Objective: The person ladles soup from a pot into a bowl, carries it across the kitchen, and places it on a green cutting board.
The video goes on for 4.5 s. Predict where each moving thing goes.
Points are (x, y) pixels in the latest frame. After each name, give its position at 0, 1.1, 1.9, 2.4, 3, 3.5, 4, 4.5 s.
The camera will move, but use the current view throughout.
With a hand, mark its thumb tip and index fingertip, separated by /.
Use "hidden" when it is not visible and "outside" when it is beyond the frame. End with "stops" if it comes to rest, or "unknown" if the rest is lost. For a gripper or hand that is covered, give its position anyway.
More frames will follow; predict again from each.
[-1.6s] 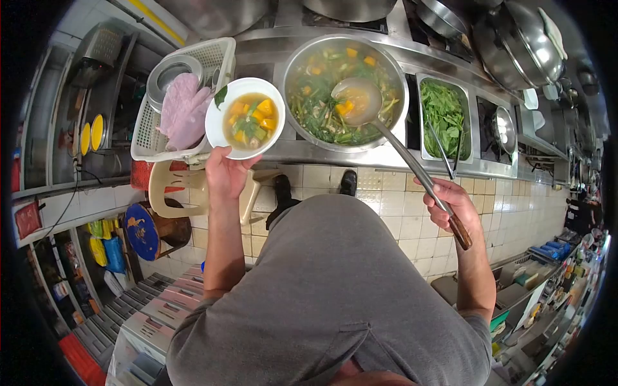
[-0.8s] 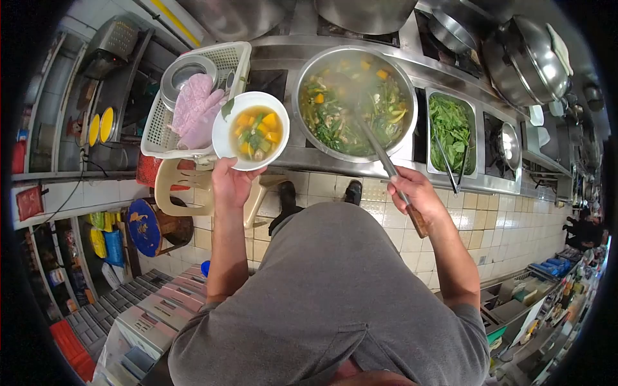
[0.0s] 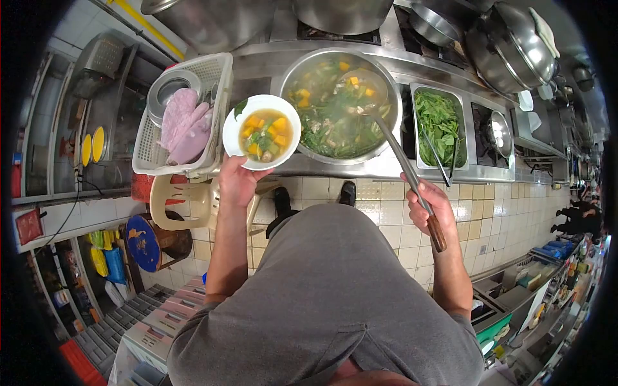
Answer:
white bowl of vegetable soup: (262, 132) (312, 99) (311, 99) (316, 99) (323, 98) (325, 101) (292, 114) (264, 146)
steel ladle with wooden handle: (396, 148) (382, 143) (374, 147) (380, 149) (401, 135) (378, 147) (416, 130) (394, 120)
left hand: (242, 156)/(246, 135) (296, 118)/(288, 96) (300, 120)/(284, 99) (302, 118)/(289, 98) (303, 115)/(296, 93) (302, 113)/(301, 94) (265, 130)/(267, 108) (241, 167)/(244, 141)
right hand: (421, 183)/(405, 177) (413, 217)/(404, 189) (398, 218)/(398, 188) (405, 217)/(394, 192) (416, 216)/(419, 180) (405, 221)/(408, 186) (429, 184)/(433, 155) (407, 146)/(399, 136)

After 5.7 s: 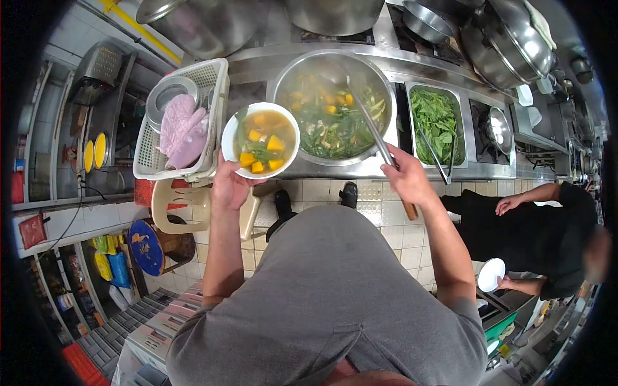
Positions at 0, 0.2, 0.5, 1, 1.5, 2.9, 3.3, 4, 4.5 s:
white bowl of vegetable soup: (261, 141) (258, 143) (255, 141) (264, 134) (260, 136) (249, 139) (248, 137) (249, 135) (253, 134)
steel ladle with wooden handle: (371, 127) (360, 130) (372, 139) (387, 147) (381, 164) (360, 171) (358, 175) (362, 180) (379, 168)
left hand: (238, 161)/(240, 137) (235, 164)/(237, 140) (233, 163)/(234, 140) (241, 154)/(243, 132) (238, 157)/(238, 136) (228, 161)/(230, 139) (228, 159)/(226, 137) (228, 157)/(228, 136) (233, 157)/(231, 133)
right hand: (385, 164)/(382, 145) (372, 160)/(366, 153) (398, 172)/(385, 169) (416, 188)/(401, 179) (413, 204)/(398, 193) (389, 214)/(376, 200) (385, 225)/(375, 214) (389, 234)/(378, 213) (416, 214)/(395, 201)

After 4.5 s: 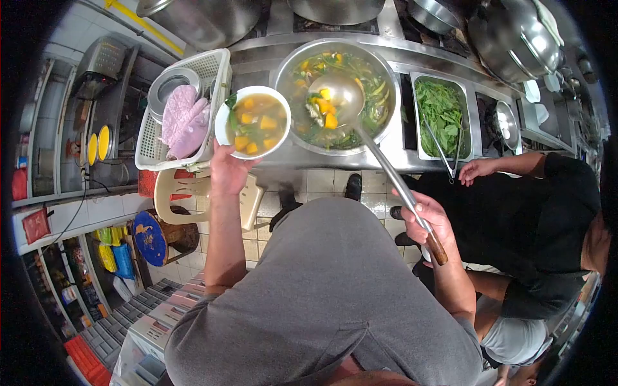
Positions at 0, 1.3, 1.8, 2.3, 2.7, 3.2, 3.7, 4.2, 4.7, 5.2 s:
white bowl of vegetable soup: (253, 123) (317, 109) (312, 117) (319, 129) (315, 131) (306, 118) (279, 137) (221, 189) (203, 244) (197, 258)
steel ladle with wooden handle: (380, 157) (389, 143) (392, 138) (387, 133) (390, 117) (380, 120) (358, 135) (288, 166) (218, 202) (158, 155)
left hand: (232, 145)/(231, 122) (286, 121)/(293, 98) (277, 127)/(295, 111) (282, 132)/(301, 109) (277, 135)/(294, 109) (272, 135)/(275, 110) (256, 165)/(250, 142) (212, 219)/(204, 193) (209, 267)/(195, 253) (212, 277)/(202, 277)
right hand: (418, 206)/(396, 192) (421, 241)/(422, 197) (427, 236)/(423, 191) (432, 195)/(410, 176) (445, 191)/(419, 169) (431, 207)/(420, 165) (421, 204)/(402, 170) (379, 232)/(349, 194) (326, 216)/(279, 194) (192, 91)/(184, 108)

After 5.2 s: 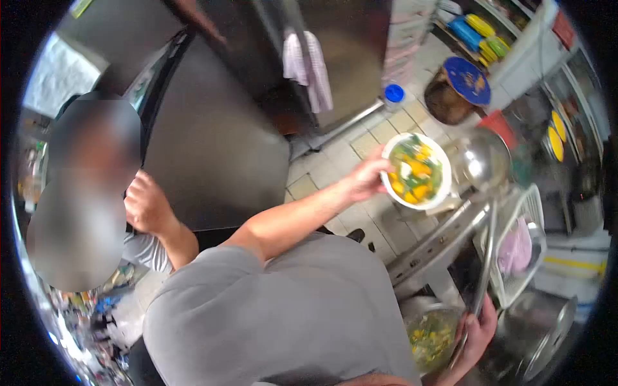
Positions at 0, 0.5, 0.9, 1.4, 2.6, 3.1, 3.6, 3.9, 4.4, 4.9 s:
white bowl of vegetable soup: (415, 171) (372, 130) (362, 128) (371, 133) (389, 141) (393, 161) (396, 170) (392, 163) (395, 176) (407, 186)
steel ladle with wooden handle: (488, 241) (469, 235) (451, 201) (488, 255) (357, 379) (346, 374) (339, 368) (326, 357) (331, 365) (374, 332)
left hand: (393, 170)/(401, 148) (342, 134)/(351, 113) (333, 129)/(344, 110) (345, 128)/(362, 122) (359, 122)/(389, 127) (363, 137)/(397, 145) (366, 143)/(400, 152) (364, 136)/(398, 146) (368, 148)/(405, 153) (379, 162)/(418, 156)
right hand: (469, 315)/(479, 288) (451, 289)/(458, 270) (437, 260)/(445, 240) (457, 316)/(475, 289) outside outside/(313, 382) outside/(305, 379) (263, 373)/(293, 366) (267, 384)/(297, 375) (276, 379)/(324, 365)

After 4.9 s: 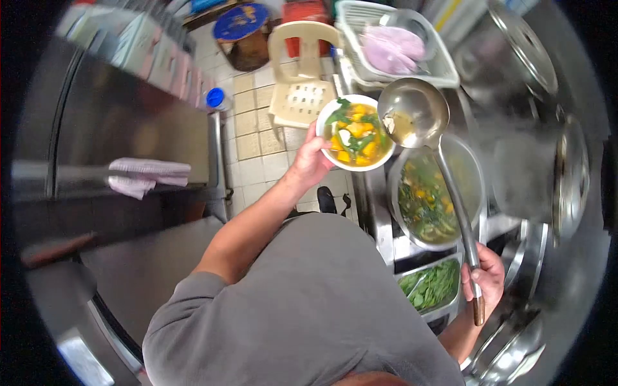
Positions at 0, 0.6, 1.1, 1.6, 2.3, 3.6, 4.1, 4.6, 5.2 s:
white bowl of vegetable soup: (355, 133) (281, 150) (219, 196) (200, 246) (207, 265) (229, 285) (250, 356) (246, 364) (248, 366)
steel ladle with wooden handle: (455, 194) (364, 155) (280, 191) (223, 230) (258, 188) outside outside (412, 350) (339, 330)
left hand: (329, 144)/(334, 114) (268, 177)/(253, 156) (213, 229)/(198, 209) (203, 275)/(189, 260) (209, 293)/(201, 278) (191, 317)/(211, 283) (222, 378)/(232, 352) outside/(230, 362) outside/(228, 362)
right hand: (477, 272)/(469, 239) (429, 217)/(409, 180) (366, 233)/(336, 200) (309, 248)/(273, 225) (315, 229)/(292, 198) outside outside (398, 380)/(403, 360) (353, 360)/(344, 339)

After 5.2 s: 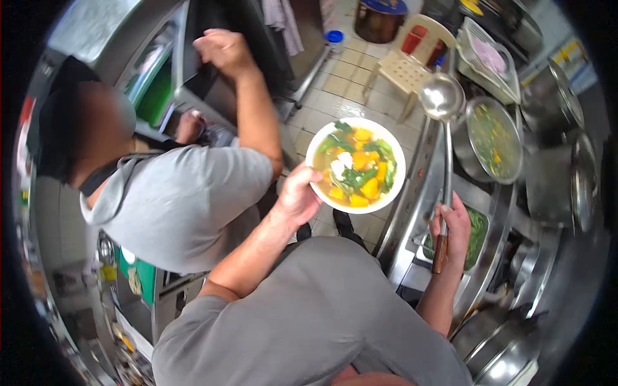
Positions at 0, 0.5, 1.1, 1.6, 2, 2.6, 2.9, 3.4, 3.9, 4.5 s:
white bowl of vegetable soup: (355, 165) (352, 164) (352, 178) (299, 221) (193, 252) (150, 184) (151, 166) (157, 162) stops
steel ladle with wooden handle: (449, 164) (421, 133) (435, 130) (430, 120) (442, 119) (397, 107) (367, 105) (357, 113) (388, 89) (547, 108)
empty white bowl: (128, 255) (128, 255) (128, 255) (128, 255) (128, 255) (128, 255) (128, 255) (128, 255) (129, 186) (370, 74)
left hand: (319, 175)/(337, 154) (320, 182)/(328, 159) (323, 204)/(327, 174) (268, 252)/(273, 218) (188, 276)/(183, 254) (149, 203)/(150, 198) (148, 180)/(150, 176) (143, 185)/(139, 192) (157, 234)/(161, 230) (325, 111)/(330, 108)
right hand: (443, 206)/(440, 187) (432, 164)/(431, 168) (443, 152)/(441, 155) (439, 133)/(438, 137) (447, 128)/(446, 134) (404, 116)/(404, 121) (378, 114)/(376, 119) (363, 120)/(358, 125) (391, 106)/(390, 109) (537, 123)/(539, 117)

